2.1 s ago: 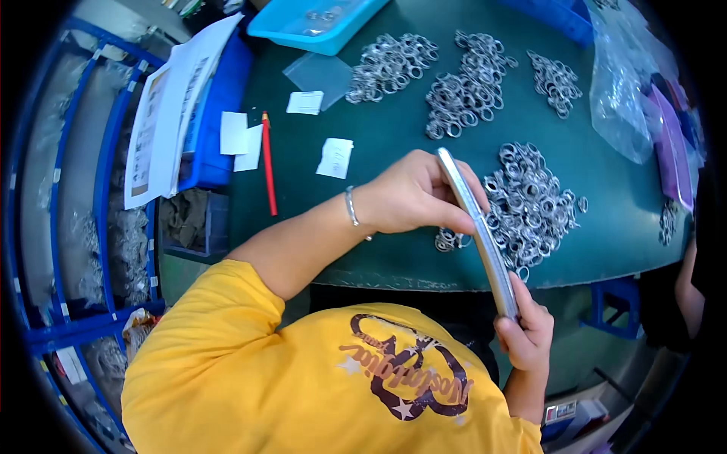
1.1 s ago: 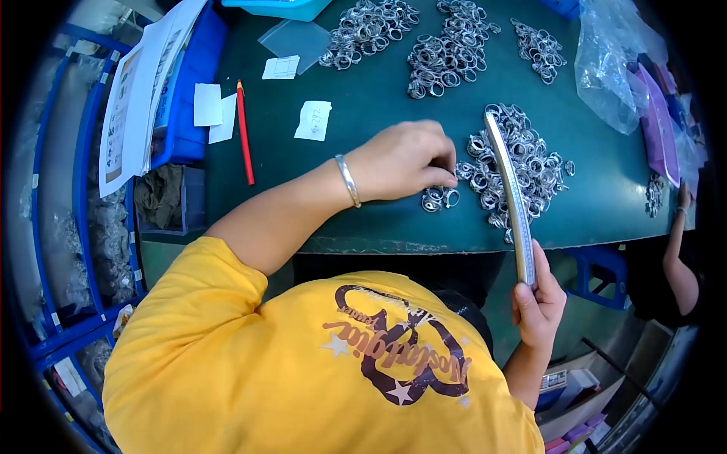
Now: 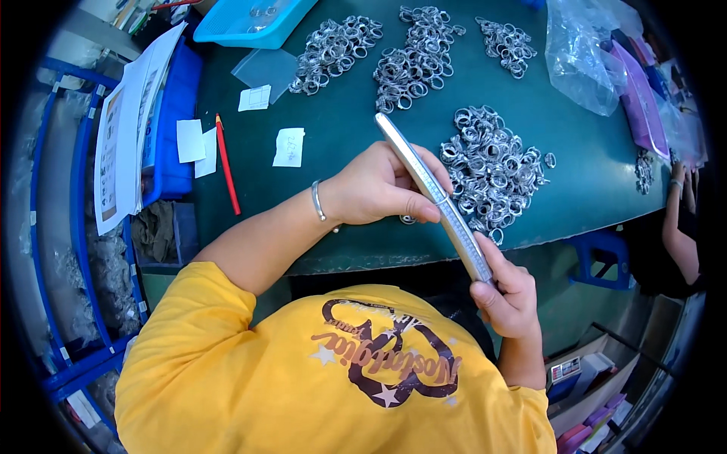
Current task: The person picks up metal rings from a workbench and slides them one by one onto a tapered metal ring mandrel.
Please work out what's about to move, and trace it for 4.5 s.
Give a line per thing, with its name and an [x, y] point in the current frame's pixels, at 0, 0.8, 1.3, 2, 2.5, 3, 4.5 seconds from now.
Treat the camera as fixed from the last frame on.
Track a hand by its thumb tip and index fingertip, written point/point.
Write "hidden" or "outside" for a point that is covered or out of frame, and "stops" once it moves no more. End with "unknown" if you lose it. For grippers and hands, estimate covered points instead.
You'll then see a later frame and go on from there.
tapered metal ring mandrel: [441, 197] [565, 118] [522, 136] [469, 194] [479, 190] [482, 189] [445, 187]
silver ring: hidden [435, 180] [435, 166] [402, 117] [388, 118] [396, 137] [439, 184]
left hand: [434, 219]/[446, 190] [425, 190]/[417, 183] [428, 174]/[424, 172] [392, 123]/[396, 114] [386, 119]/[395, 107] [398, 128]/[404, 118] [430, 209]/[448, 176]
right hand: [473, 286]/[476, 237] [585, 144]/[570, 128] [544, 235]/[544, 182] [499, 281]/[505, 229] [503, 277]/[510, 225] [502, 278]/[510, 225] [483, 270]/[486, 217]

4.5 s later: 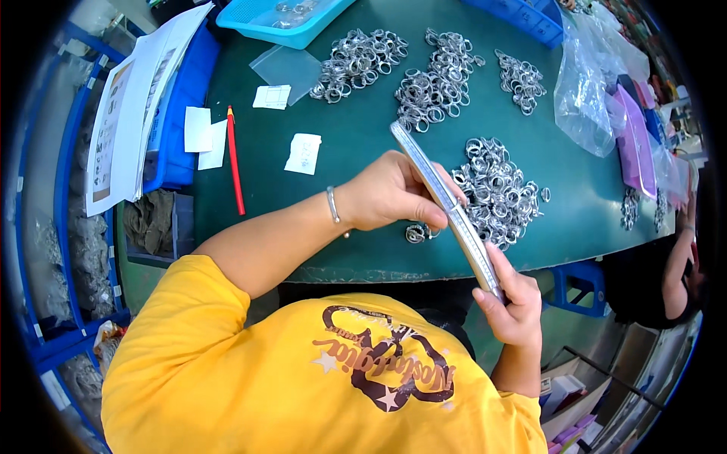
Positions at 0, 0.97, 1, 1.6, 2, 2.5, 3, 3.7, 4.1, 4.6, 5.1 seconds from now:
tapered metal ring mandrel: [453, 211] [521, 195] [533, 190] [533, 170] [452, 196] [447, 199] [513, 212] [505, 221] [458, 235] [446, 229] [506, 228]
silver ring: hidden hidden hidden [420, 132] [441, 176] [439, 182] [404, 102] hidden hidden hidden hidden
silver ring: hidden hidden hidden [432, 228] [432, 228] [432, 228] [432, 228] [437, 213] [441, 182] [453, 220] [403, 143]
left hand: [442, 231]/[460, 203] [422, 218]/[423, 193] [416, 223]/[415, 200] [408, 123]/[424, 121] [434, 187]/[445, 168] [433, 201]/[443, 173] [403, 114]/[406, 96] [437, 205]/[434, 197] [429, 187]/[439, 168] [439, 241]/[452, 213] [382, 150]/[390, 130]
right hand: [479, 291]/[489, 243] [541, 271]/[534, 230] [553, 258]/[546, 220] [547, 255]/[549, 213] [479, 287]/[488, 236] [473, 285]/[482, 238] [519, 285]/[522, 246] [510, 300]/[518, 259] [482, 311]/[492, 267] [472, 302]/[482, 258] [510, 305]/[516, 265]

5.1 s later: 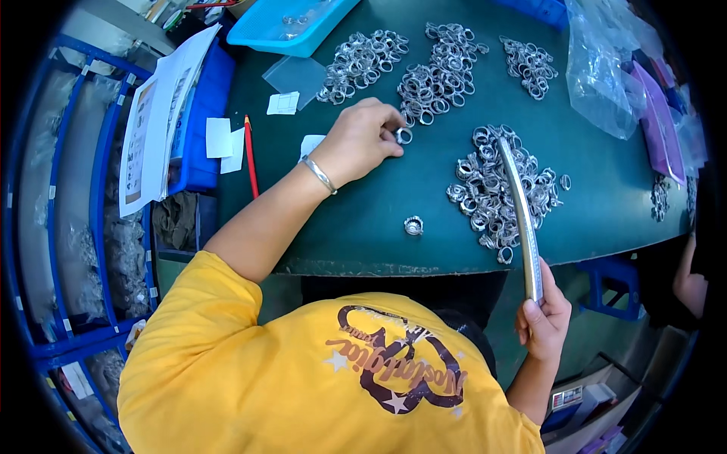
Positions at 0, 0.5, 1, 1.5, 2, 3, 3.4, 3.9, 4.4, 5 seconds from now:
tapered metal ring mandrel: [523, 219] [513, 216] [486, 230] [447, 223] [468, 215] [476, 222] [533, 213] [510, 214] [461, 224] [462, 224]
silver ring: [413, 225] [422, 219] [409, 153] [434, 206] [460, 201] [471, 208] [423, 117] [429, 130] stops
silver ring: hidden hidden [426, 214] [426, 214] [426, 214] [426, 214] [426, 214] [438, 193] [440, 189] [435, 180]
left hand: [391, 145]/[396, 125] [422, 216]/[421, 208] [403, 144]/[417, 143] [432, 229]/[441, 199] [456, 205]/[462, 185] [470, 215]/[478, 201] [416, 122]/[423, 108] [436, 192]/[440, 183] [434, 209]/[449, 181] [433, 196]/[445, 172]
right hand: [527, 302]/[535, 260] [522, 301]/[531, 258] [504, 311]/[514, 267] [479, 300]/[486, 252] [493, 306]/[493, 256] [491, 310]/[504, 256] [547, 301]/[531, 255] [523, 306]/[521, 260] [485, 306]/[495, 258] [492, 311]/[491, 258]

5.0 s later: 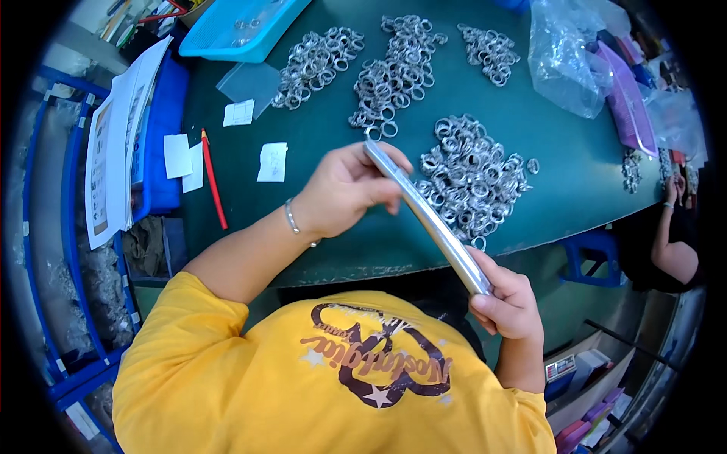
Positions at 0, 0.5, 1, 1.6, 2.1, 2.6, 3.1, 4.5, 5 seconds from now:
tapered metal ring mandrel: [432, 220] [546, 128] [516, 169] [469, 216] [428, 220] [498, 208] [481, 213] [441, 213] [503, 217]
silver ring: hidden [422, 192] [414, 191] [395, 146] [415, 210] [366, 112] hidden hidden hidden
silver ring: hidden hidden hidden [402, 204] [402, 204] [402, 204] [405, 184] [373, 133] hidden
left hand: [399, 198]/[409, 171] [413, 213]/[418, 197] [414, 204]/[415, 184] [382, 138]/[400, 132] [411, 232]/[424, 204] [374, 122]/[374, 106] [402, 189]/[399, 183] [384, 155]/[386, 125] [395, 119]/[392, 113]
right hand: [472, 303]/[465, 252] [565, 157]/[549, 134] [531, 259]/[534, 210] [497, 302]/[499, 253] [469, 294]/[469, 246] [503, 292]/[512, 247] [495, 299]/[503, 251] [480, 309]/[478, 258] [507, 297]/[516, 255]

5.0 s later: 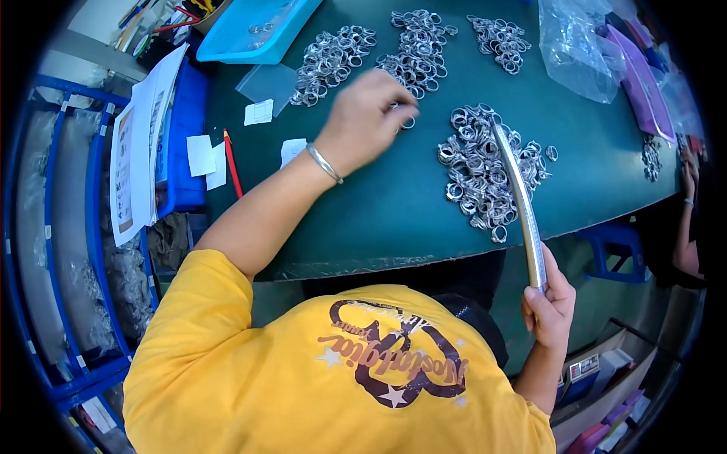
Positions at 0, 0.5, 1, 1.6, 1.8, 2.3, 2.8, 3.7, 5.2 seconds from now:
tapered metal ring mandrel: [524, 207] [498, 216] [446, 211] [449, 205] [469, 208] [563, 114] [577, 146] [452, 198] [572, 206]
silver ring: hidden [430, 148] [443, 206] [446, 198] [451, 191] [523, 59] [539, 77] stops
left hand: [409, 110]/[406, 105] [423, 155]/[425, 150] [431, 220]/[452, 168] [443, 209]/[450, 186] [423, 165]/[431, 136] [437, 183]/[437, 165] [431, 186]/[433, 179] [439, 218]/[451, 185] [484, 121]/[465, 112]
right hand: [529, 289]/[538, 245] [515, 297]/[521, 252] [479, 293]/[480, 239] [490, 283]/[490, 227] [505, 290]/[504, 237] [582, 145]/[568, 122] [590, 193]/[582, 160] [492, 278]/[493, 226] [565, 280]/[573, 242]

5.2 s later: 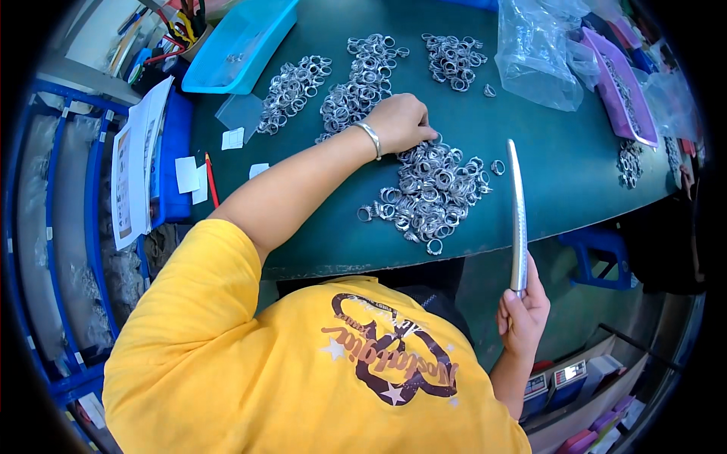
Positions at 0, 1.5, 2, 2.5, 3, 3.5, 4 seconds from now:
tapered metal ring mandrel: [520, 218] [395, 239] [446, 230] [491, 197] [460, 210] [410, 218] [453, 219]
silver ring: [436, 138] [371, 221] [335, 124] hidden hidden hidden hidden
silver ring: hidden hidden hidden hidden [404, 135] [393, 202] [322, 102]
left hand: [433, 139]/[416, 131] [367, 236]/[379, 209] [334, 129]/[341, 112] [423, 126]/[414, 122] [401, 143]/[409, 126] [389, 223]/[404, 196] [331, 107]/[328, 90]
right hand: [509, 291]/[523, 253] [438, 300]/[432, 254] [467, 303]/[468, 259] [486, 277]/[497, 236] [477, 290]/[484, 247] [452, 286]/[446, 238] [476, 292]/[478, 250]

